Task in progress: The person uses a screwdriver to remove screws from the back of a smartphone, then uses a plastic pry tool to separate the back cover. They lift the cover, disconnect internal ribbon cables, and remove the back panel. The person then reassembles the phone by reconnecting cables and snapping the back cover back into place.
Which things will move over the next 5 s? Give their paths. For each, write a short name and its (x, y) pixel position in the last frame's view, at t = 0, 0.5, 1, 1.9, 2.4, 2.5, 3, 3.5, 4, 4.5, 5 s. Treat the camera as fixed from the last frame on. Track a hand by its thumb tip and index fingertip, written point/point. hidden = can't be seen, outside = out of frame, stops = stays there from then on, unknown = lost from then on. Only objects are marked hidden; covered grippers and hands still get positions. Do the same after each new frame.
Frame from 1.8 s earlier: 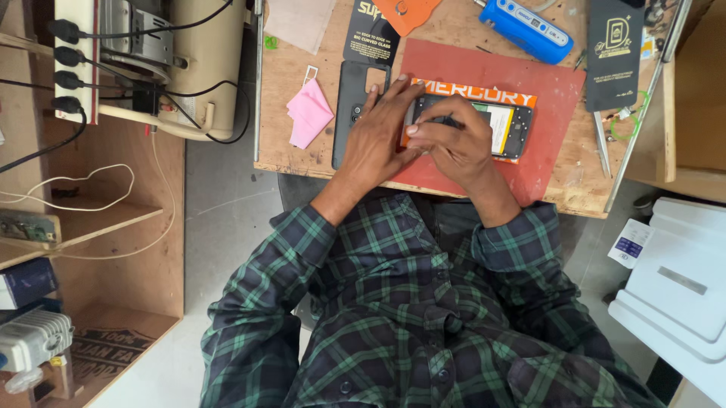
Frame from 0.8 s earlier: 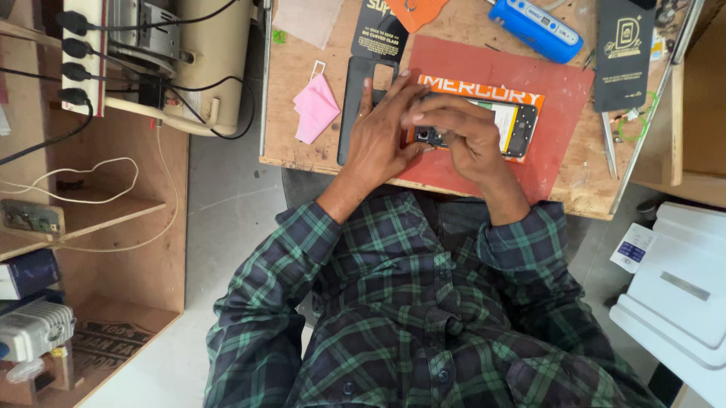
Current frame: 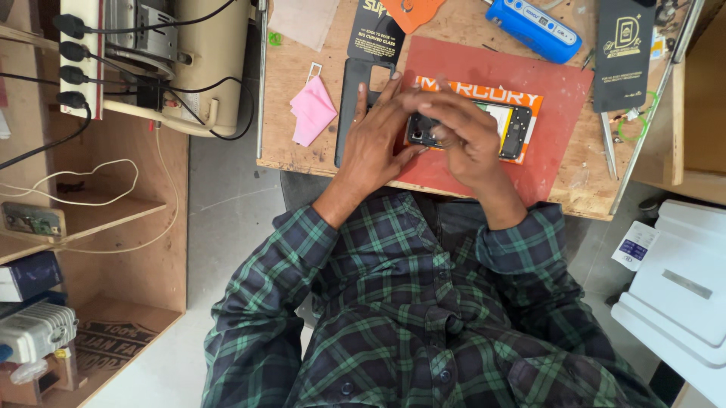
black-handled screwdriver with purple shaft: (436, 124) (436, 121) (462, 102) (449, 116) (444, 124) (442, 130) (440, 139) (436, 135) (439, 132) (435, 138) (442, 139)
left hand: (422, 150)/(420, 97) (405, 145)/(407, 133) (408, 140)/(405, 140) (362, 136)/(366, 129) (361, 132)/(369, 127) (393, 146)/(392, 111) (410, 153)/(431, 99) (412, 152)/(437, 97) (419, 152)/(433, 91) (421, 152)/(427, 117) (416, 151)/(416, 137)
right hand: (432, 128)/(426, 111) (423, 121)/(413, 112) (465, 101)/(498, 57) (452, 118)/(464, 79) (436, 128)/(439, 104) (433, 131)/(436, 114) (421, 148)/(409, 148) (431, 139)/(426, 129) (436, 132)/(427, 117) (432, 137)/(427, 122) (423, 133)/(425, 124)

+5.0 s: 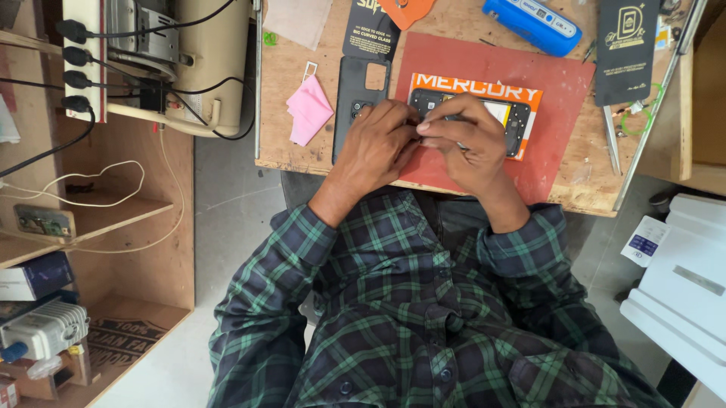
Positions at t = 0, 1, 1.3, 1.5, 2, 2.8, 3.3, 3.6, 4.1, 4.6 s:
black-handled screwdriver with purple shaft: (440, 136) (488, 81) (490, 80) (484, 82) (473, 90) (454, 88) (464, 77) (447, 67) (429, 80) (418, 89)
left hand: (416, 149)/(416, 134) (410, 139)/(409, 135) (379, 133)/(381, 128) (344, 138)/(348, 135) (363, 130)/(359, 120) (414, 158)/(411, 81) (416, 156)/(413, 80) (417, 154)/(410, 77) stops
right hand: (421, 130)/(422, 121) (492, 77)/(536, 41) (492, 73)/(535, 38) (482, 79)/(522, 48) (469, 90)/(499, 64) (444, 95)/(461, 65) (459, 77)/(477, 35) (448, 72)/(464, 29) (420, 86)/(425, 53) (424, 87)/(403, 70)

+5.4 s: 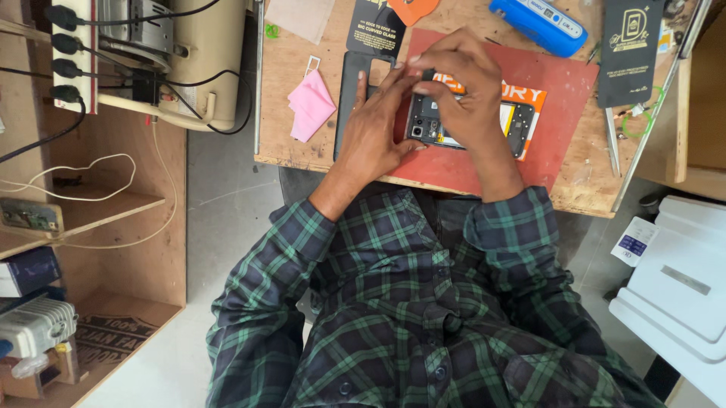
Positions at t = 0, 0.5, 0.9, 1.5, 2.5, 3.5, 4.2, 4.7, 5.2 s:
black-handled screwdriver with purple shaft: (427, 77) (432, 78) (430, 77) (432, 74) (454, 84) (472, 74) (502, 61) (509, 60) (544, 53)
left hand: (421, 153)/(414, 77) (421, 153)/(414, 80) (422, 152)/(416, 78) (422, 153)/(415, 76) (416, 122)/(416, 112) (396, 134)/(395, 118) (430, 101)/(432, 104) (439, 107)/(438, 110) (429, 102)/(443, 82)
right hand: (417, 84)/(418, 59) (421, 89)/(425, 60) (427, 81)/(425, 55) (431, 81)/(436, 49) (441, 92)/(474, 44) (457, 76)/(484, 36) (493, 60)/(543, 23) (499, 58)/(555, 15) (533, 51)/(598, 12)

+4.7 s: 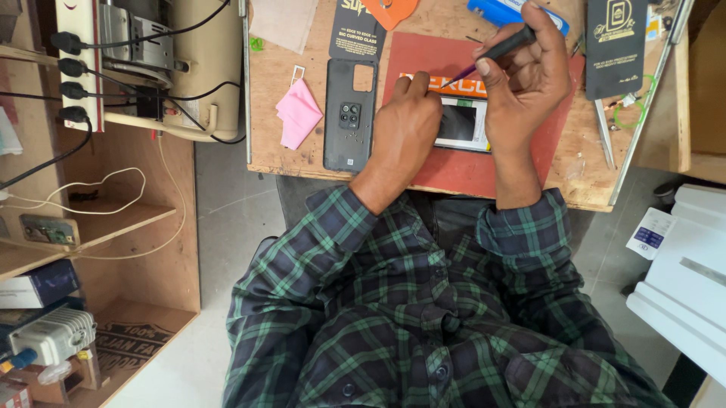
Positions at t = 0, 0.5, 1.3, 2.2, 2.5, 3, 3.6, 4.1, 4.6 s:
black-handled screwdriver with purple shaft: (487, 58) (523, 48) (542, 50) (441, 94) (425, 100) (413, 109) stops
left hand: (426, 108)/(425, 111) (415, 104)/(427, 84) (395, 105)/(396, 97) (381, 147)/(374, 99) (405, 159)/(402, 79) (403, 155)/(396, 76) stops
right hand: (478, 57)/(528, 10) (510, 47)/(574, 2) (533, 53)/(590, 5) (424, 102)/(450, 62) (409, 105)/(424, 70) (408, 110)/(399, 89) (405, 107)/(391, 92) (398, 111)/(397, 82) (400, 112)/(401, 84)

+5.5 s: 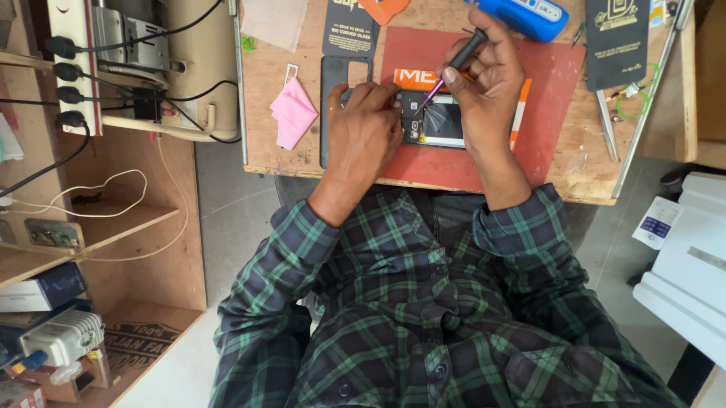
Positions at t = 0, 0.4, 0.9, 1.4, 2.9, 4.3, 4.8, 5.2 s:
black-handled screwdriver with purple shaft: (451, 68) (455, 69) (455, 70) (454, 69) (459, 66) (614, 43) (623, 51) (625, 53)
smartphone with exposed battery: (451, 119) (456, 119) (457, 119) (456, 117) (459, 119) (466, 122) (474, 110) (454, 101)
left hand: (397, 118)/(395, 118) (399, 121)/(397, 116) (392, 119)/(394, 111) (395, 114)/(395, 107) (402, 117)/(401, 110) (463, 150)/(472, 76) (471, 139)/(458, 90) (428, 100)/(421, 88)
right hand: (441, 70)/(472, 22) (445, 67)/(476, 14) (446, 68)/(478, 15) (441, 70)/(475, 17) (446, 68)/(481, 15) (620, 31)/outside (635, 41)/outside (643, 42)/outside

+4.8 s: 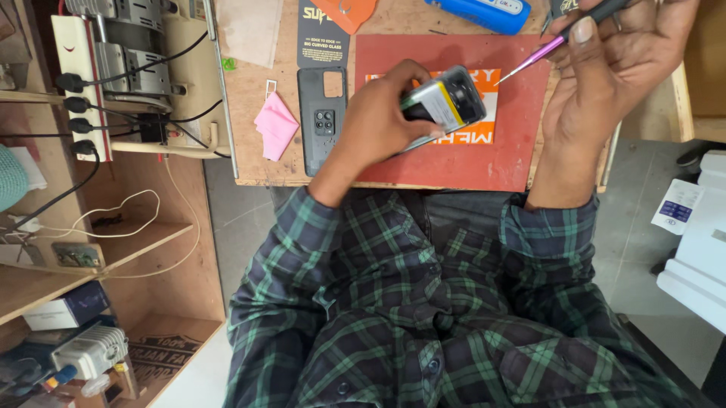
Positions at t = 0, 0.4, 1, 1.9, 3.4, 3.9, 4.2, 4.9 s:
black-handled screwdriver with purple shaft: (569, 36) (572, 38) (432, 69) (377, 81) (370, 81) (369, 81) (373, 81) (369, 86)
smartphone with exposed battery: (431, 108) (411, 100) (427, 115) (414, 123) (418, 120) stops
left hand: (437, 136)/(418, 90) (391, 102)/(384, 92) (405, 151)/(362, 90) (378, 158)/(367, 94) (378, 156)/(370, 94) (380, 156)/(371, 89) (381, 155)/(365, 89) (375, 103)/(373, 98)
right hand: (577, 25)/outside (584, 25)/outside (422, 69)/(459, 21) (372, 85)/(365, 55) (372, 83)/(359, 61) (364, 77)/(354, 59) (373, 79)/(364, 58) (361, 95)/(363, 67)

